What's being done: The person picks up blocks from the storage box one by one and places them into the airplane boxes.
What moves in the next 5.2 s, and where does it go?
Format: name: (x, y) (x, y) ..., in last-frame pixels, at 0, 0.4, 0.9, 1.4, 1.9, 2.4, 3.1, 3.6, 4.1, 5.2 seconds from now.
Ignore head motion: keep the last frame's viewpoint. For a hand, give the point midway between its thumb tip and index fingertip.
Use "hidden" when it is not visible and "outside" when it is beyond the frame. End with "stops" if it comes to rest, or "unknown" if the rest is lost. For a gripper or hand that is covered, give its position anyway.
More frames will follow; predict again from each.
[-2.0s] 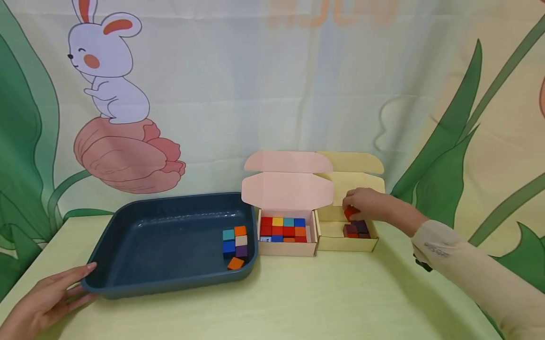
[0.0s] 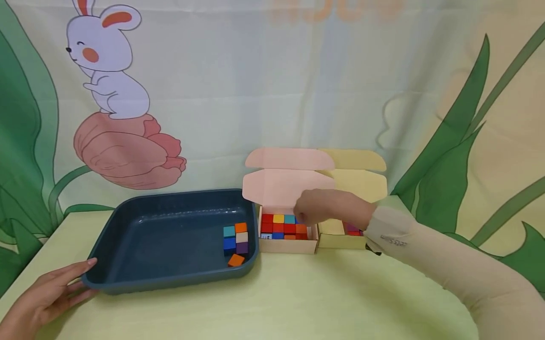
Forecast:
teal block: (229, 231) (229, 231) (227, 232) (228, 232) (221, 222) (305, 219) (336, 219) (337, 223) (337, 223) hidden
right hand: (296, 217) (239, 221) (225, 229) (227, 232) (221, 224) (293, 218) (323, 216) (324, 223) (326, 223) (254, 224)

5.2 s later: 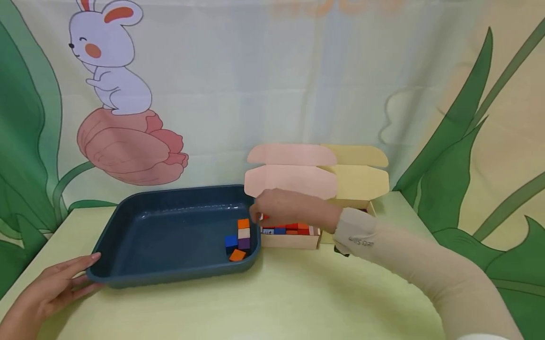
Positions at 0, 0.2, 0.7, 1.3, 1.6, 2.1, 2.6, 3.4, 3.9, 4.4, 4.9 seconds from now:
blue block: (231, 244) (231, 244) (228, 242) (223, 231) (245, 219) (317, 210) (341, 220) stops
right hand: (255, 220) (230, 229) (226, 237) (220, 223) (243, 214) (305, 207) (326, 214) (327, 217) (299, 206) (234, 241) (233, 246)

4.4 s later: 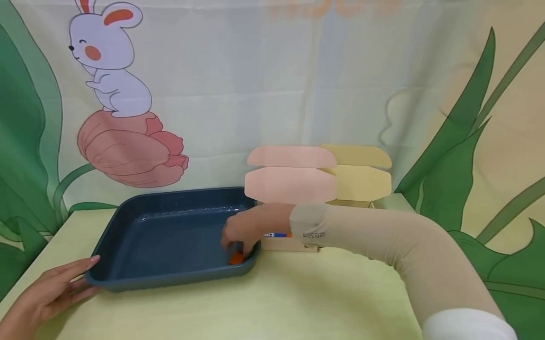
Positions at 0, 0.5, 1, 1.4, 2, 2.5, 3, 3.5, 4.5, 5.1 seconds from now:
orange block: (237, 258) (233, 258) (232, 231) (300, 213) (343, 222) (337, 225) (339, 227) (346, 233) stops
right hand: (234, 243) (233, 248) (234, 227) (292, 211) (330, 217) (328, 222) (329, 225) (312, 219) (233, 222) (236, 226)

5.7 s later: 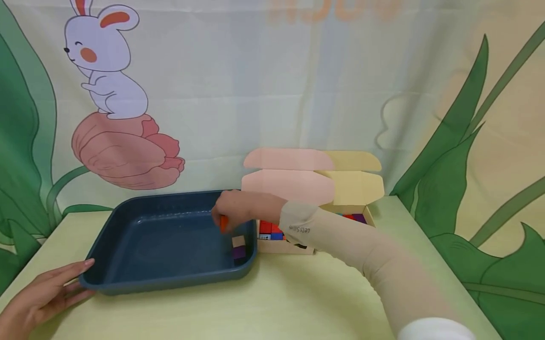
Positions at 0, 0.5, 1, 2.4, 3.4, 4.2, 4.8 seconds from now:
orange block: (224, 223) (262, 209) (318, 211) (327, 227) hidden hidden hidden
plain wooden block: (238, 242) (238, 242) (238, 242) (238, 242) (238, 241) (235, 242) (245, 219)
right hand: (223, 222) (256, 212) (305, 211) (313, 224) (234, 231) (232, 237) (241, 212)

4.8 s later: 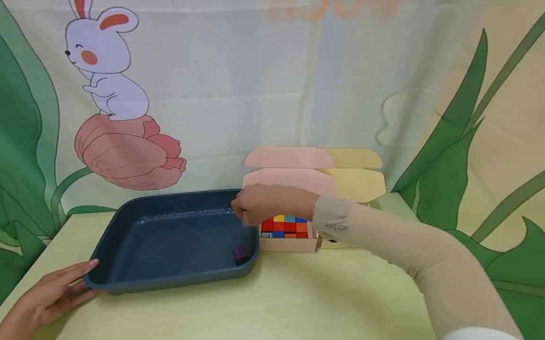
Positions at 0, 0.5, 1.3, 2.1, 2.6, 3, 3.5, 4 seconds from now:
plain wooden block: (246, 218) (331, 204) (330, 220) (331, 222) (328, 221) (327, 220) hidden hidden
purple block: (240, 255) (240, 255) (240, 255) (240, 255) (240, 255) (236, 253) (248, 232) (317, 219)
right hand: (243, 212) (315, 206) (315, 218) (313, 218) (243, 234) (233, 248) (244, 231) (304, 218)

